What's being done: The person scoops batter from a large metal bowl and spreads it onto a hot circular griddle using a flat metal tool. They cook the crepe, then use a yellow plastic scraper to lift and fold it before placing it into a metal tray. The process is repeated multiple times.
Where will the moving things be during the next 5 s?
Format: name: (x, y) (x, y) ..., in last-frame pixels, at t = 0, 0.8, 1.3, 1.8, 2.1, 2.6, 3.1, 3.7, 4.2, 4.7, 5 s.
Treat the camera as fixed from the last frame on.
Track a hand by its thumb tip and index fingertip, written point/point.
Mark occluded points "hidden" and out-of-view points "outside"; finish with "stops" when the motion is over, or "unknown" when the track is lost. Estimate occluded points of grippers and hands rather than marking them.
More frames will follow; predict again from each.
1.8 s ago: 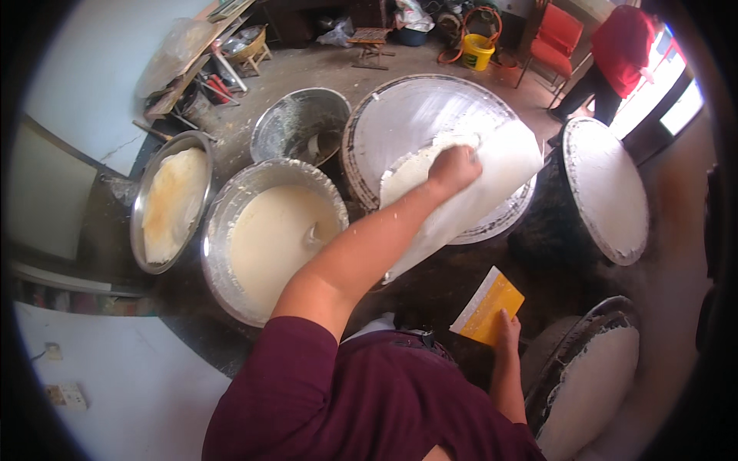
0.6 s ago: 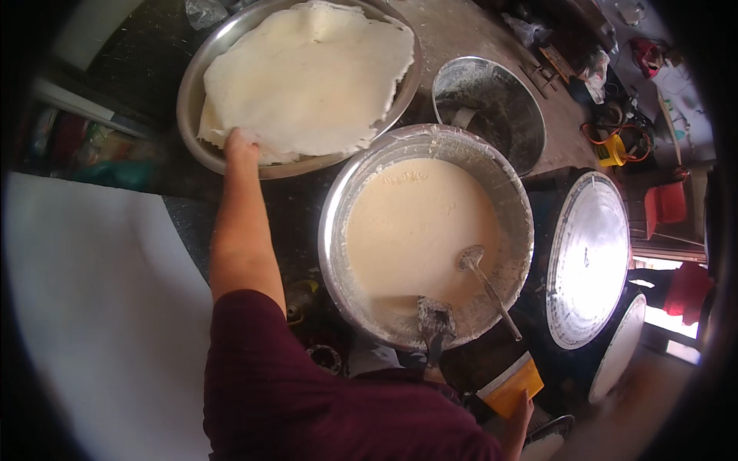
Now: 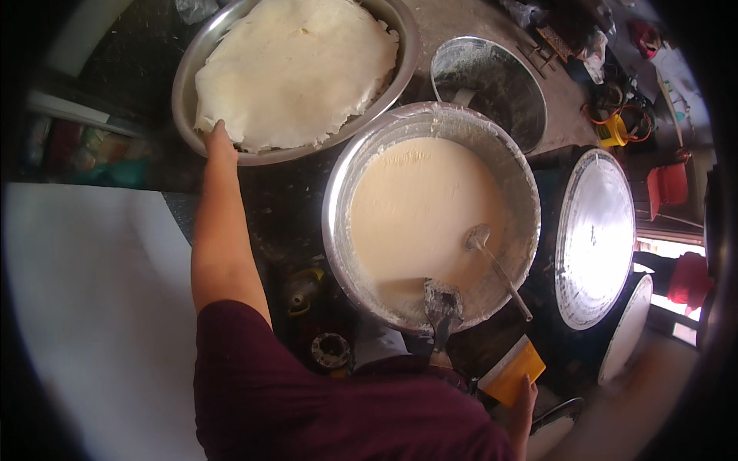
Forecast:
yellow plastic scraper: (512, 371) (483, 356) (462, 393) (462, 387) (467, 360) (601, 277) (538, 304) (409, 308) hidden hidden hidden
flat metal batter spreader: (443, 311) (443, 311) (443, 311) (443, 311) (443, 311) (443, 311) (440, 305) (450, 309) (460, 302) (470, 325) (494, 301)
metal ladle: (496, 265) (496, 265) (496, 265) (496, 265) (496, 265) (496, 265) (496, 265) (496, 265) (496, 265) (465, 251) (429, 245)
left hand: (222, 120)/(217, 120) (335, 189)/(314, 172) (328, 115)/(314, 108) (324, 112)/(313, 106) (366, 190)/(364, 182) (421, 351)/(411, 344) (421, 345)/(417, 341) (430, 349)/(428, 351) (508, 325)/(491, 331) (465, 273)/(460, 271) (401, 282)/(401, 261)
right hand: (528, 376)/(523, 373) (501, 365)/(496, 364) (475, 398)/(470, 397) (477, 389)/(473, 390) (482, 365)/(480, 364) (603, 286)/(605, 282) (557, 329)/(558, 327) (434, 319)/(423, 326) (454, 335)/(445, 333) (473, 368)/(471, 366) (498, 357)/(500, 347)

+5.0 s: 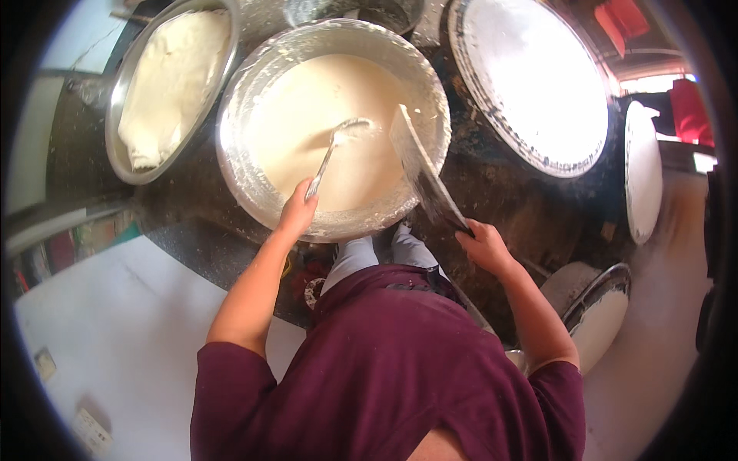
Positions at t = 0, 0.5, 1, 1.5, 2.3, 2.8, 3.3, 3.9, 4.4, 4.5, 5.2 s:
flat metal batter spreader: (424, 175) (495, 167) (460, 191) (466, 164) (451, 172) (420, 174) (541, 131) (544, 162) (511, 150) (537, 152) (568, 165)
metal ladle: (330, 152) (303, 207) (325, 185) (338, 163) (360, 178) (382, 164) (511, 125) (525, 114) (482, 101) (429, 111) (354, 202)
left hand: (315, 197)/(310, 179) (289, 246)/(287, 229) (314, 227)/(305, 212) (339, 211)/(329, 201) (342, 213)/(345, 223) (345, 211)/(353, 217) (497, 163)/(493, 152) (512, 174)/(508, 156) (454, 142)/(457, 162) (405, 157)/(411, 171) (337, 239)/(337, 222)
right hand: (455, 235)/(454, 222) (549, 199)/(539, 184) (486, 230)/(494, 243) (502, 207)/(502, 223) (483, 203)/(489, 221) (452, 201)/(449, 222) (551, 195)/(548, 189) (553, 215)/(565, 203) (525, 208)/(537, 193) (543, 209)/(556, 195) (564, 207)/(576, 200)

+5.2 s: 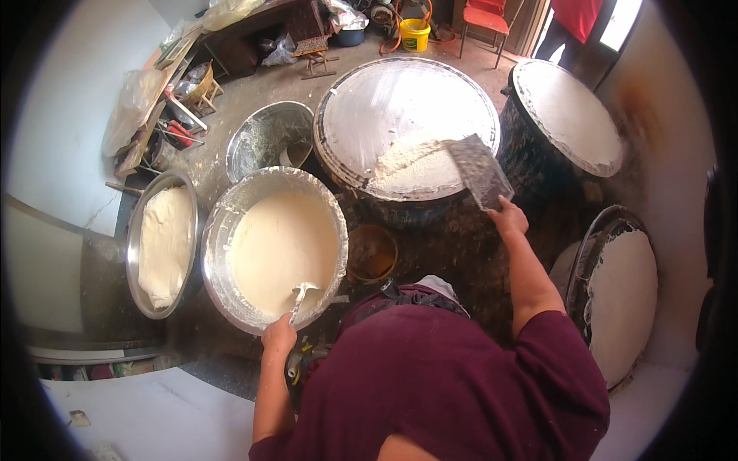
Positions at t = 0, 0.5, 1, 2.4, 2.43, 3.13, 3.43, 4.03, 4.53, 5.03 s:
flat metal batter spreader: (480, 173) (410, 181) (403, 185) (391, 163) (404, 154) (414, 138) (470, 130) (488, 125) (438, 113) (361, 151)
metal ladle: (300, 297) (302, 273) (302, 269) stops
left hand: (290, 325)/(289, 315) (290, 279)/(292, 279) (292, 275)/(291, 274) (290, 276)/(291, 276) stops
right hand: (490, 211)/(500, 196) (443, 219)/(445, 199) (429, 218)/(433, 207) (430, 197)/(429, 178) (442, 190)/(442, 172) (447, 172)/(447, 153) (473, 157)/(474, 159) (490, 150)/(493, 152) (460, 144)/(461, 133) (405, 162)/(401, 150)

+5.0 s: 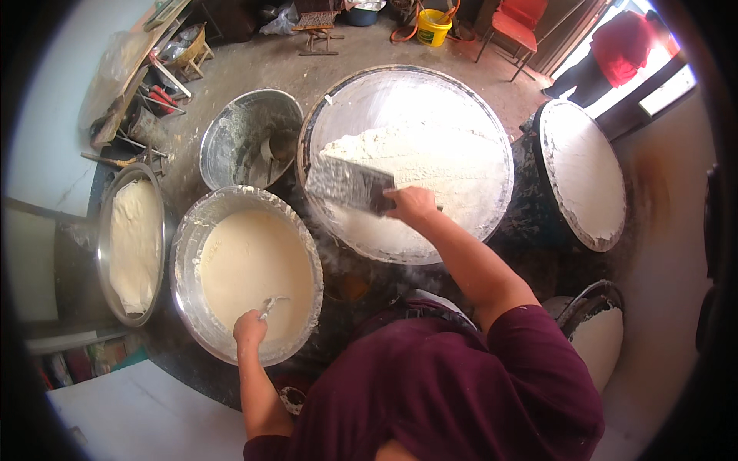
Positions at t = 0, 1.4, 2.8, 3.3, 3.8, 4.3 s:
flat metal batter spreader: (351, 186) (355, 152) (348, 132) (425, 118) (482, 119) (390, 93)
right hand: (399, 210)/(398, 192) (404, 180)/(401, 164) (391, 156)/(391, 146) (442, 147)/(441, 144) (483, 149)/(488, 143) (417, 124)/(420, 111)

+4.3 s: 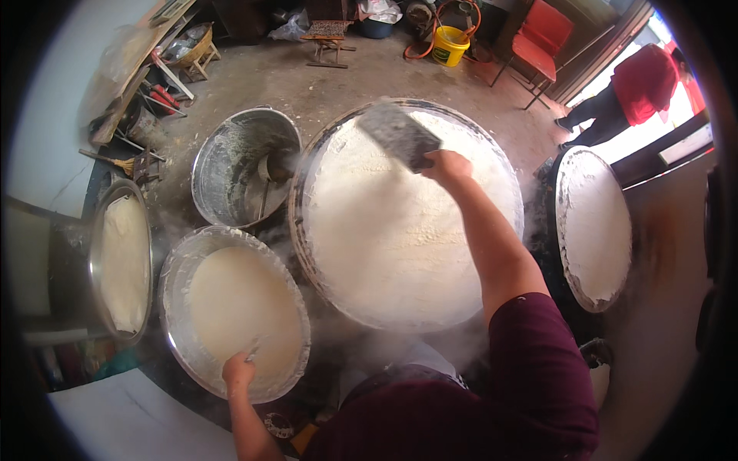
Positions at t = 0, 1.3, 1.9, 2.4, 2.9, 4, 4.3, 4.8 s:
flat metal batter spreader: (399, 136) (260, 300) (382, 337) (443, 248) (440, 187) (414, 220) (406, 229) (403, 237)
right hand: (426, 176)/(430, 160) (309, 331)/(308, 323) (409, 369)/(423, 376) (455, 300)/(455, 305) (472, 223)/(471, 220) (375, 336)/(382, 331) (430, 261)/(433, 280) (432, 268)/(432, 285)

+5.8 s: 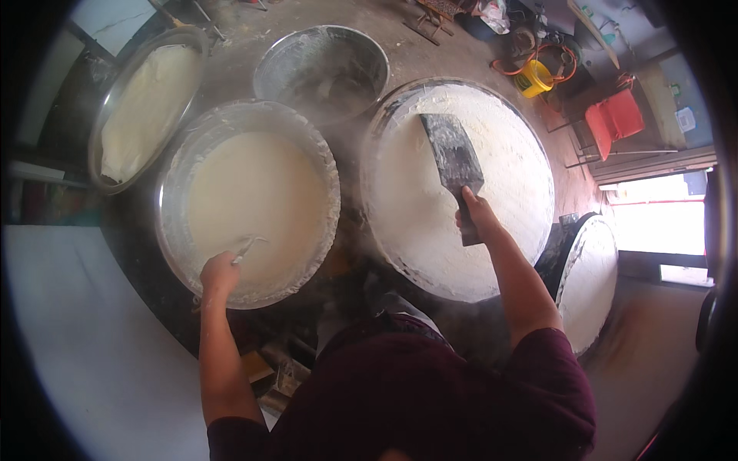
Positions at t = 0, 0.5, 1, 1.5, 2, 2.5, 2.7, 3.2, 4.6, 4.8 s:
flat metal batter spreader: (452, 157) (451, 174) (407, 197) (431, 174) (438, 290) (520, 197) (516, 201) (541, 222) (276, 295) (276, 295)
metal ladle: (246, 248) (245, 245) (248, 244) (250, 244) (250, 236) (251, 237) (250, 238) (244, 241) (252, 295) (252, 295)
left hand: (234, 265)/(233, 259) (234, 259)/(233, 256) (234, 259)/(234, 256) (234, 259)/(235, 254) (234, 243)/(233, 240) (238, 245)/(237, 242) (239, 248)/(236, 244) (237, 250)/(236, 245) (290, 357)/(289, 351) (310, 362)/(310, 356)
right hand: (466, 183)/(458, 202) (459, 208)/(450, 226) (418, 239)/(416, 253) (441, 214)/(434, 230) (442, 334)/(431, 342) (517, 226)/(504, 237) (514, 230)/(501, 241) (533, 245)/(523, 255) (357, 318)/(357, 323) (363, 306)/(365, 308)

